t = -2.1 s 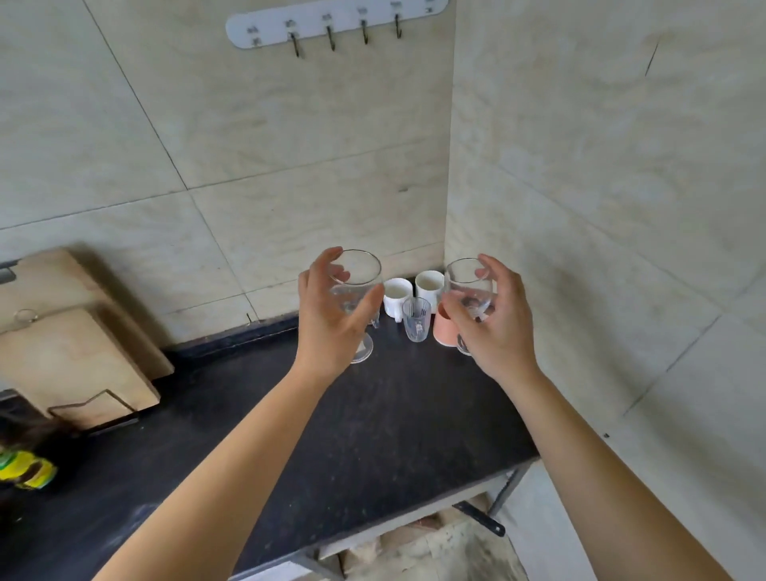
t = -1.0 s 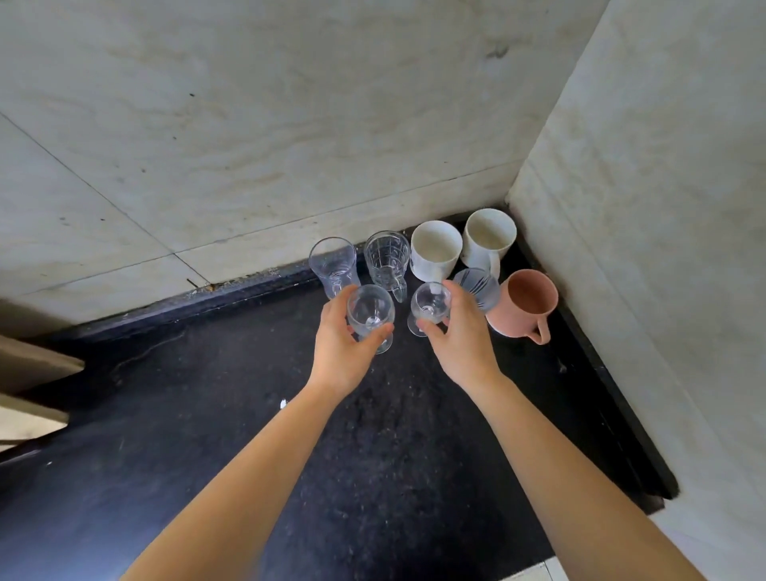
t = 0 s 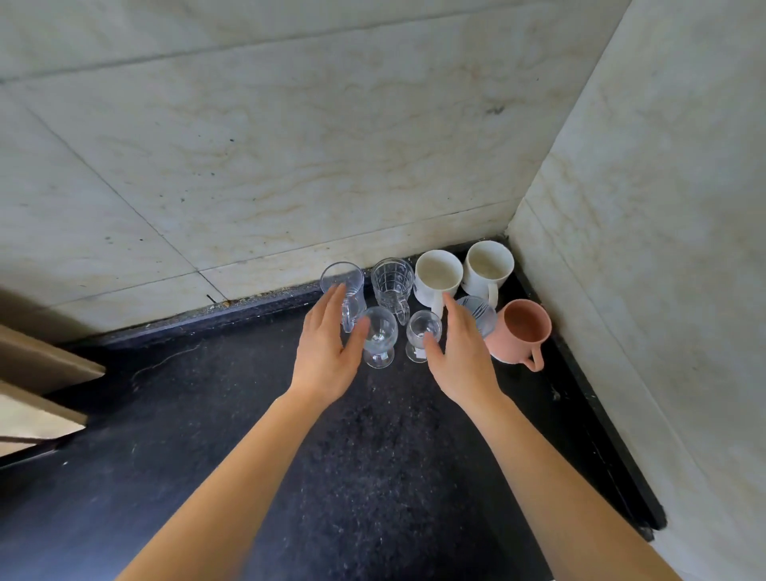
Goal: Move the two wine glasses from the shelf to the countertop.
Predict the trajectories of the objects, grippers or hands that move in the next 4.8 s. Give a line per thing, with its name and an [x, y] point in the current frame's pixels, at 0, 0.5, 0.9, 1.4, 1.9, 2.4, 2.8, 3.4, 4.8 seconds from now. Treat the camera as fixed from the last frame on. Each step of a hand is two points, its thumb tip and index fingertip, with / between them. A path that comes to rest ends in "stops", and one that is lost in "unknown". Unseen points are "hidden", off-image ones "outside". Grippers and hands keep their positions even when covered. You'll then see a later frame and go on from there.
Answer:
left hand: [366, 317]/[342, 283] [15, 499]/outside unknown
right hand: [424, 332]/[446, 291] [351, 319]/[362, 231] unknown

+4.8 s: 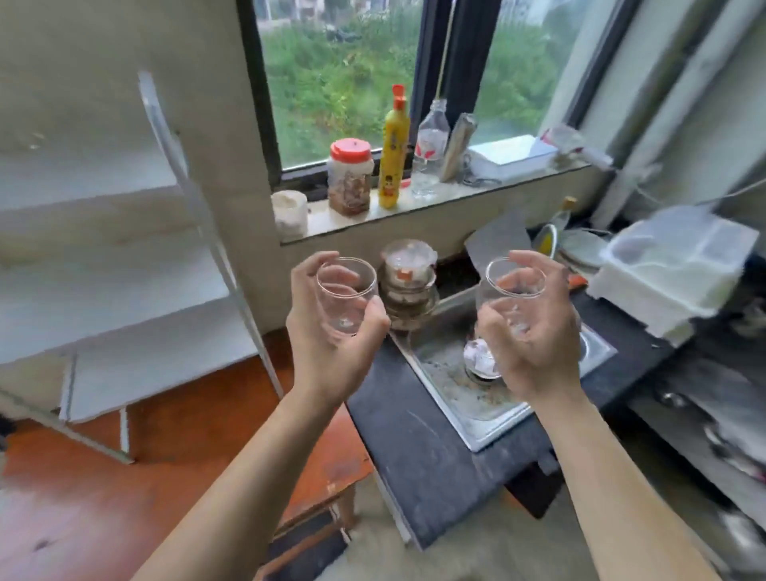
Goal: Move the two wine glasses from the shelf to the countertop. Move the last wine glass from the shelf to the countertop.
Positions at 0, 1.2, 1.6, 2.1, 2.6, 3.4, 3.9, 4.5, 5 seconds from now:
clear wine glass: [346, 300] outside outside outside outside outside outside outside hidden
clear wine glass: [507, 305] outside hidden outside outside outside outside hidden hidden
left hand: [373, 295]/[341, 259] outside outside outside outside outside outside outside outside
right hand: [488, 309]/[506, 259] outside unknown

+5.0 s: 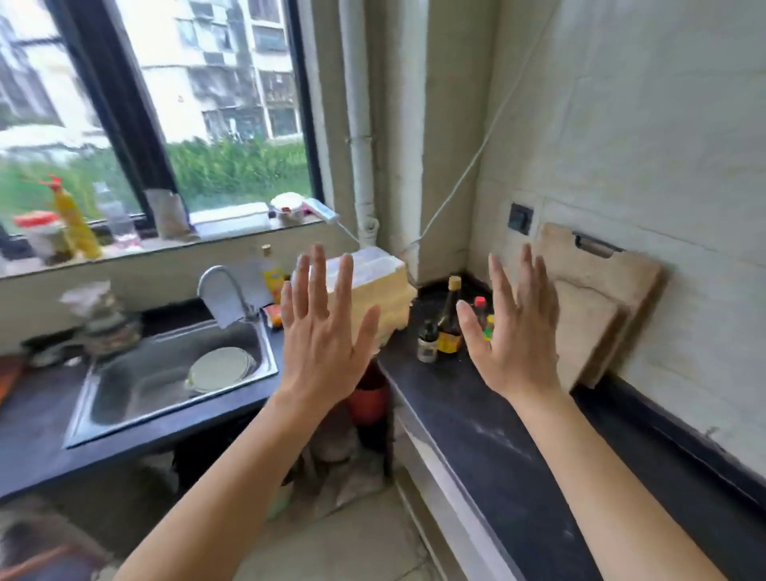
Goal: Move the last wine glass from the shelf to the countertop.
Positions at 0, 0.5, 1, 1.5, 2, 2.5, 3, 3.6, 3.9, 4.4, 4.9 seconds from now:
clear wine glass: hidden outside outside outside outside outside outside outside outside [19, 299] [245, 412]
left hand: [372, 307]/[345, 261] outside outside outside outside outside outside outside outside [1, 315]/[35, 290] [212, 372]/[257, 344]
right hand: [465, 301]/[495, 253] [22, 287]/[43, 239] outside outside outside outside outside outside outside outside/[12, 275] [205, 391]/[274, 395]

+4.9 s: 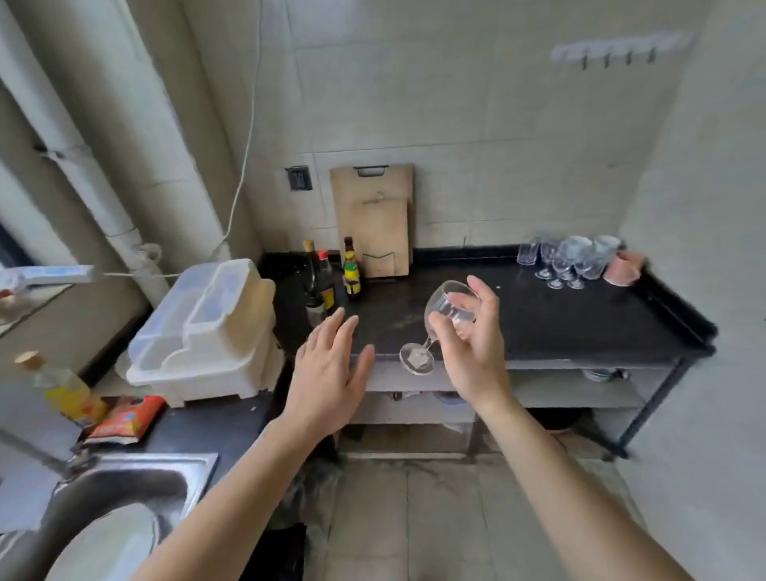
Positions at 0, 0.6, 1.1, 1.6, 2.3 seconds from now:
clear wine glass: [445, 317] [655, 244] [702, 224] [648, 231] [614, 269]
left hand: [372, 344]/[356, 312] [560, 249]/[554, 227] [620, 232]/[608, 215] [589, 262]/[581, 253] [579, 304]/[569, 295]
right hand: [436, 313]/[465, 276] [644, 232]/[688, 215] [690, 212]/[721, 203] [636, 228]/[648, 217] [605, 264]/[616, 257]

